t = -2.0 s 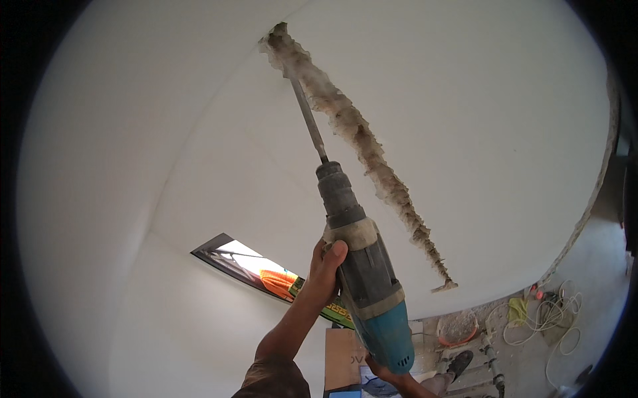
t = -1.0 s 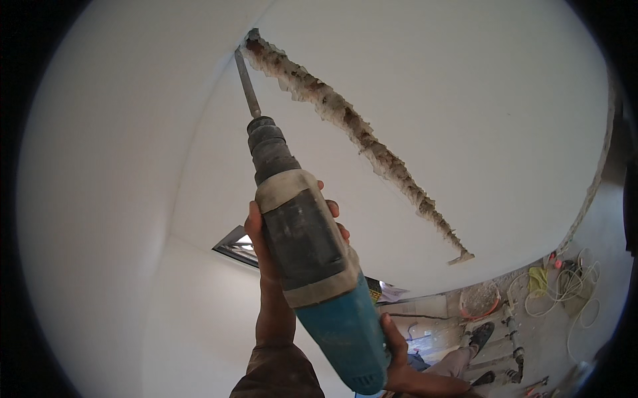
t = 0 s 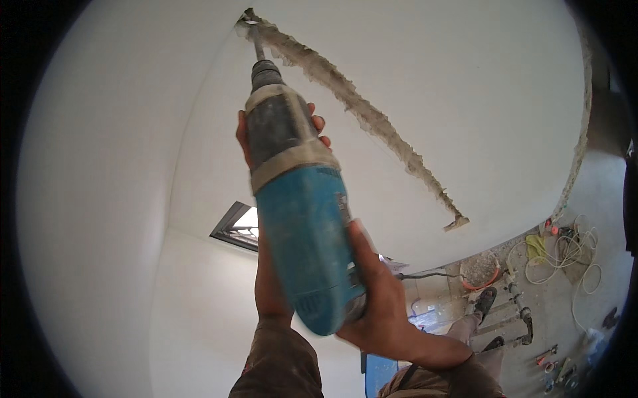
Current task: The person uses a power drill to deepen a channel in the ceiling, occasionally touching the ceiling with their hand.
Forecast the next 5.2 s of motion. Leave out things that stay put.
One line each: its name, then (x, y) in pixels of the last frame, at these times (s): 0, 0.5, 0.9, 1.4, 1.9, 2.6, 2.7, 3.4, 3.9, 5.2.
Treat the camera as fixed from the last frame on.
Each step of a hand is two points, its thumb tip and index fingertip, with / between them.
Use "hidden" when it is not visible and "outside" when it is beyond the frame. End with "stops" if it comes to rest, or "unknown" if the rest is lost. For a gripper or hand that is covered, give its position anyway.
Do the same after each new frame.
teal and grey hammer drill with chisel bit: (289, 154) (347, 176) (328, 179) (309, 151) (331, 157) (322, 160) (317, 159) (317, 195) (343, 218) (371, 140)
left hand: (238, 116)/(306, 105) (304, 134)/(331, 132) (280, 138)/(315, 130) (256, 113)/(315, 103) (283, 118)/(325, 123) (281, 126)/(323, 118) (270, 120)/(330, 117) (258, 138)/(286, 126) (278, 88)/(252, 78) (366, 123)/(350, 121)
right hand: (331, 311)/(361, 224) (391, 263)/(391, 232) (378, 250)/(374, 231) (363, 270)/(377, 219) (361, 289)/(400, 223) (356, 286)/(381, 221) (350, 289)/(374, 224) (364, 280)/(377, 245) (414, 238)/(402, 237) (416, 224)/(404, 202)

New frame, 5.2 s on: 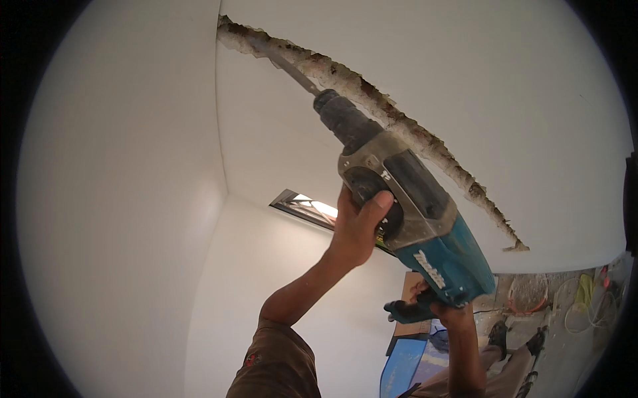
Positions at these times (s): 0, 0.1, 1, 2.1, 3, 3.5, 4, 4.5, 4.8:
teal and grey hammer drill with chisel bit: (404, 197) (395, 192) (382, 165) (374, 200) (376, 203) (385, 185) (376, 167) (382, 162) (442, 231)
left hand: (388, 191)/(380, 167) (379, 186)/(373, 161) (285, 124)/(271, 109) (289, 116)/(263, 102) unknown
right hand: (428, 306)/(427, 274) (426, 299)/(422, 268) (415, 273)/(410, 241) (385, 277)/(379, 275) (408, 276)/(404, 265) (407, 289)/(407, 271) (403, 291)/(401, 265) (411, 275)/(413, 247) (447, 316)/(451, 292)

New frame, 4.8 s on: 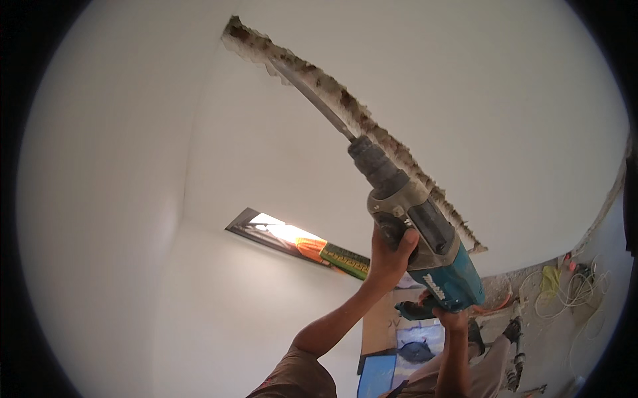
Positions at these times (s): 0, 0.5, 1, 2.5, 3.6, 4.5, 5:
teal and grey hammer drill with chisel bit: (417, 229) (374, 183) (357, 190) (336, 216) (377, 193) (333, 206) (332, 167)
left hand: (416, 231)/(401, 209) (344, 172)/(356, 162) (320, 177)/(337, 160) (291, 209)/(326, 179) (331, 172)/(361, 158) (295, 184)/(323, 170) (307, 153)/(324, 137)
right hand: (430, 309)/(430, 287) (395, 312)/(395, 285) (383, 300)/(378, 297) (379, 336)/(380, 314) (411, 326)/(408, 305) (390, 332)/(386, 310) (387, 317)/(381, 289)

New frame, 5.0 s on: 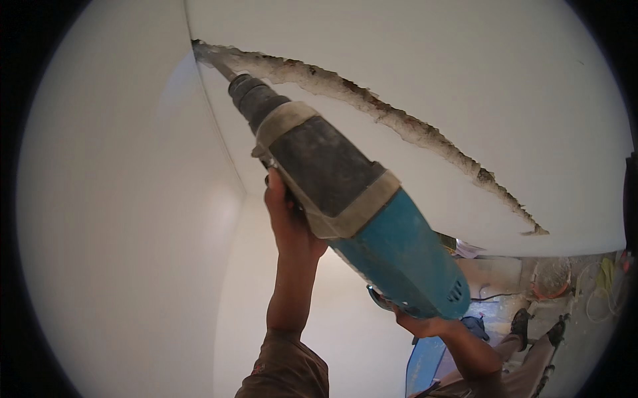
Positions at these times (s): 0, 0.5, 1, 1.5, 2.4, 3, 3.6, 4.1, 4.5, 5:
teal and grey hammer drill with chisel bit: (327, 174) (375, 196) (343, 198) (344, 168) (373, 192) (367, 159) (358, 141) (388, 168) (384, 206) (395, 188)
left hand: (270, 183)/(303, 150) (321, 198)/(352, 164) (286, 196)/(324, 169) (281, 167)/(316, 141) (326, 193)/(345, 165) (327, 152)/(337, 132) (262, 118)/(236, 111) (270, 120)/(239, 113) (289, 124)/(251, 110) (269, 122)/(240, 114)
right hand: (398, 320)/(396, 292) (428, 319)/(428, 303) (415, 317)/(412, 307) (423, 298)/(417, 282) (425, 305)/(419, 281) (429, 268)/(427, 248) (443, 245)/(425, 219) (452, 250)/(434, 230) (442, 290)/(440, 272) (449, 270)/(440, 254)

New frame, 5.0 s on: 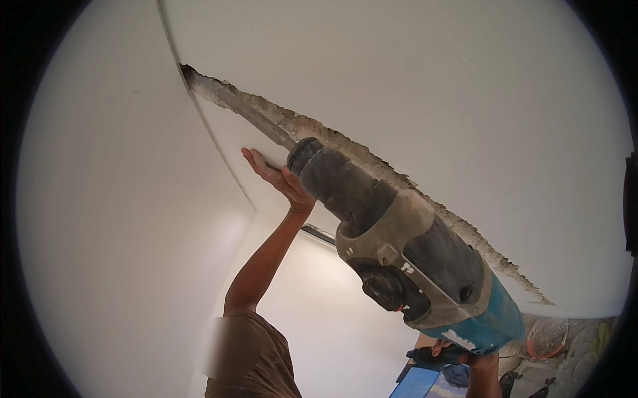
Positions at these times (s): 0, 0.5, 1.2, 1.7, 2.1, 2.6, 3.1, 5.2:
teal and grey hammer drill with chisel bit: (417, 264) (409, 223) (430, 230) (387, 177) (440, 221) (471, 254) (470, 356) outside
right hand: (451, 361)/(446, 343) (464, 315)/(449, 311) (475, 293)/(456, 306) (452, 305)/(443, 271) (458, 310)/(452, 290) (454, 356)/(463, 324) outside/(469, 388) outside

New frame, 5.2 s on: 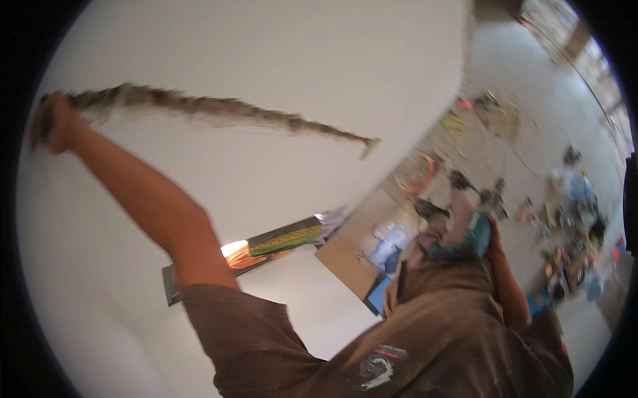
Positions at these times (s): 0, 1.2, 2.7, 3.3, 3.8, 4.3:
teal and grey hammer drill with chisel bit: (482, 221) (476, 228) (415, 248) (422, 248) (422, 239) (444, 235)
right hand: (493, 214)/(478, 215) (486, 219)/(473, 218) (497, 218)/(509, 202) (493, 209)/(501, 209) (491, 206)/(498, 208) (486, 202)/(491, 201)

